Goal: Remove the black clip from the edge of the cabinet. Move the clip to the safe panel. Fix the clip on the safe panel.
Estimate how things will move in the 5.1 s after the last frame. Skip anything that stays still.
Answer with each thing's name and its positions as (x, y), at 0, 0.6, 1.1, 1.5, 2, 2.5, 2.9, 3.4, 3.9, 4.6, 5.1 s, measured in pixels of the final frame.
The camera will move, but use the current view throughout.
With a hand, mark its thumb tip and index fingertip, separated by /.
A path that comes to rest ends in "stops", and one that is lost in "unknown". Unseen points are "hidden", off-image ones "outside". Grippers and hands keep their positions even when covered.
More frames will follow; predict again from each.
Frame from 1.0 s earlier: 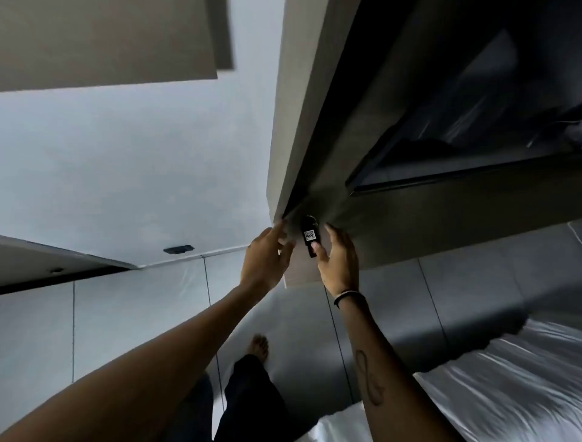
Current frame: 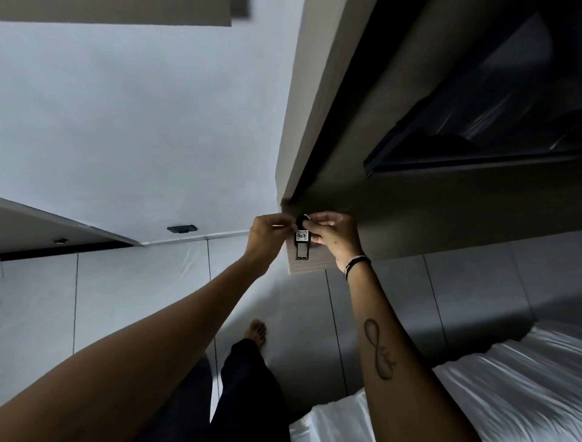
black clip with white label: (302, 237) (92, 225) outside hidden hidden hidden hidden hidden hidden hidden hidden
left hand: (292, 230)/(297, 229) (80, 205)/(107, 188) outside unknown
right hand: (305, 226)/(307, 223) (106, 206)/(120, 198) outside unknown

